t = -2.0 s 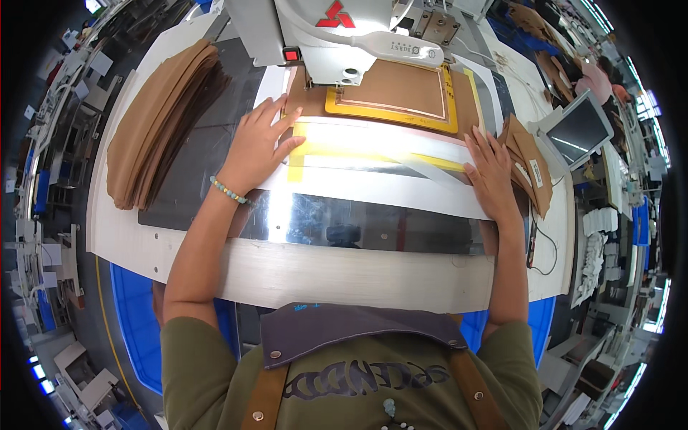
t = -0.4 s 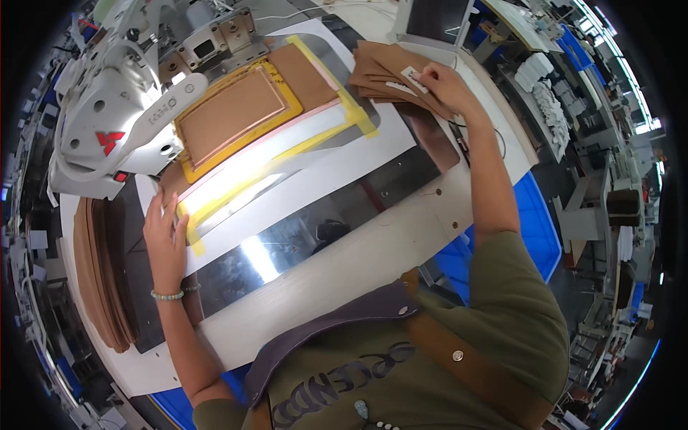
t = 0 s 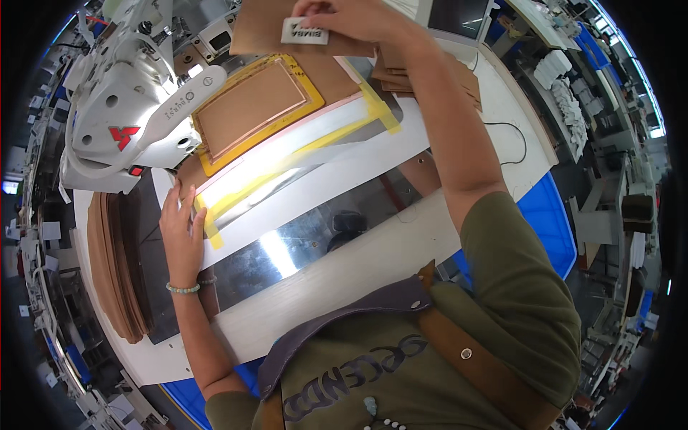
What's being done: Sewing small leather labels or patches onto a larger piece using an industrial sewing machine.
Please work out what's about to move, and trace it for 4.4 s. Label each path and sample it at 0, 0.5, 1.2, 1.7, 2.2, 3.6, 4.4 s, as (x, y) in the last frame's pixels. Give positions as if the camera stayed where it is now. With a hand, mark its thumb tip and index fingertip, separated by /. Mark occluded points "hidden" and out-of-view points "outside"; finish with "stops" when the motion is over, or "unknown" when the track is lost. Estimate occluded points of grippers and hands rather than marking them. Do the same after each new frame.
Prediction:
small brown fabric piece with white label: (304, 30) (248, 112) (246, 116) (241, 118) (247, 107) (242, 124) (265, 152)
large brown fabric panel: (261, 106) (261, 106) (261, 106) (261, 106) (261, 106) (250, 125) (269, 152)
left hand: (200, 209)/(192, 187) (180, 183)/(179, 169) (188, 154)/(199, 129) (192, 150)/(194, 134) (176, 159)/(181, 145) (175, 160)/(171, 152) (177, 207)/(184, 197)
right hand: (312, 27)/(308, 23) (252, 99)/(243, 105) (243, 106)/(239, 110) (240, 122)/(230, 129) (244, 138)/(219, 155) (226, 138)/(215, 139) (247, 155)/(227, 158)

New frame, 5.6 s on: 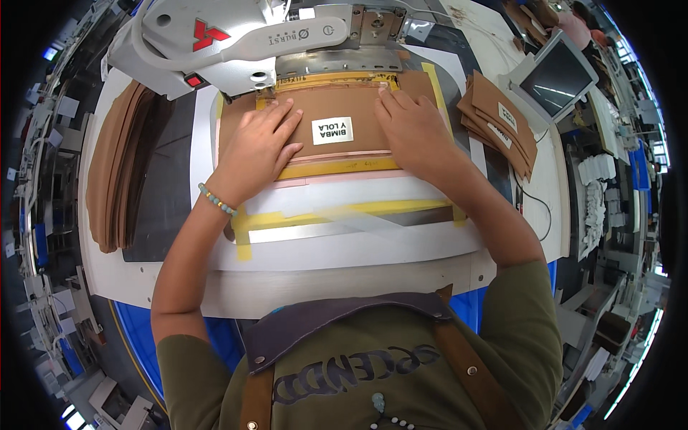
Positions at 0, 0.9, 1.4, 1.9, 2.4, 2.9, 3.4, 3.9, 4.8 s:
small brown fabric piece with white label: (333, 127) (302, 128) (279, 131) (236, 139) (227, 143) (225, 138) (225, 128) (223, 117) (234, 92)
large brown fabric panel: (333, 131) (302, 132) (279, 133) (242, 141) (233, 142) (232, 140) (233, 129) (232, 116) (239, 92)
left hand: (296, 145)/(300, 111) (296, 147)/(300, 117) (291, 140)/(290, 114) (279, 135)/(284, 112) (240, 144)/(247, 124) (249, 170)/(263, 151) (251, 159)/(272, 145) (256, 138)/(276, 123) (240, 110)/(245, 96)
right hand: (396, 128)/(380, 103) (358, 129)/(355, 113) (329, 131)/(321, 113) (332, 150)/(322, 126) (342, 149)/(329, 132) (300, 174)/(287, 166) (294, 171)/(286, 159) (297, 153)/(284, 142) (310, 127)/(294, 115)

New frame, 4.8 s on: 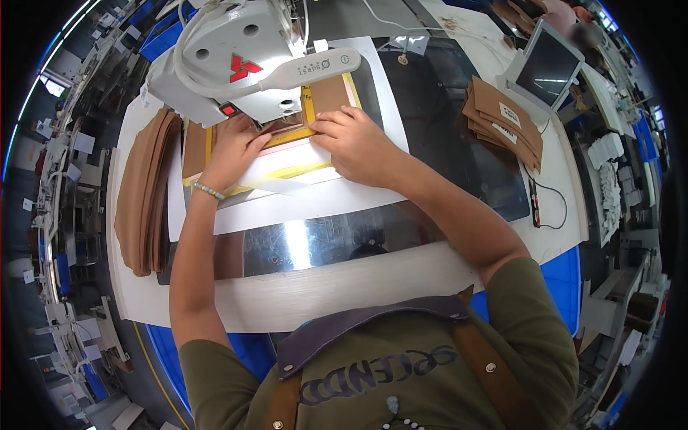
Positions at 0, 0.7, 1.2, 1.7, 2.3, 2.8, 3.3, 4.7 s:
small brown fabric piece with white label: (258, 120) (257, 128) (257, 128) (343, 98) (127, 261) (224, 361) (210, 349) hidden
large brown fabric panel: (263, 120) (263, 127) (318, 106) (345, 101) (133, 258) (226, 362) (213, 351) hidden
translucent plastic strip: (282, 186) (286, 202) (334, 224) (361, 214) (370, 196) (378, 185) (376, 198) (299, 116)
left hand: (264, 138)/(266, 124) (193, 163)/(188, 148) (235, 135)/(233, 125) (246, 118)/(247, 118) (108, 330)/(96, 324) (236, 401)/(231, 399) (233, 350)/(225, 345) (306, 175)/(287, 145)
right hand: (332, 148)/(316, 138) (338, 203)/(310, 198) (353, 223)/(344, 204) (376, 215)/(376, 202) (378, 201)/(382, 192) (386, 185)/(384, 179) (386, 187)/(378, 187) (314, 121)/(312, 121)

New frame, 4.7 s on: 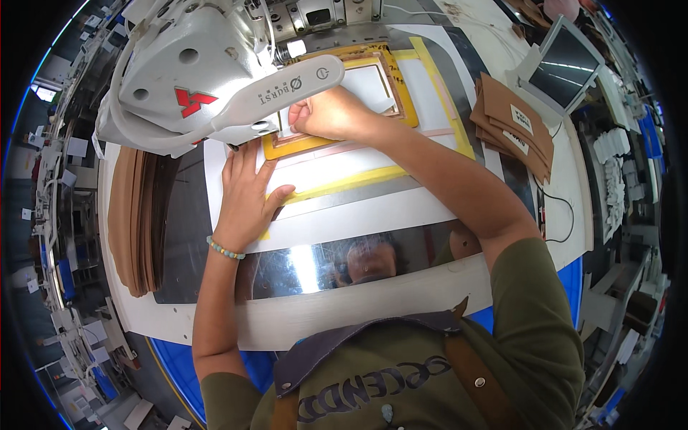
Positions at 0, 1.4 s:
translucent plastic strip: (286, 120) (384, 101)
right hand: (302, 125)/(300, 125) (392, 88)/(387, 94)

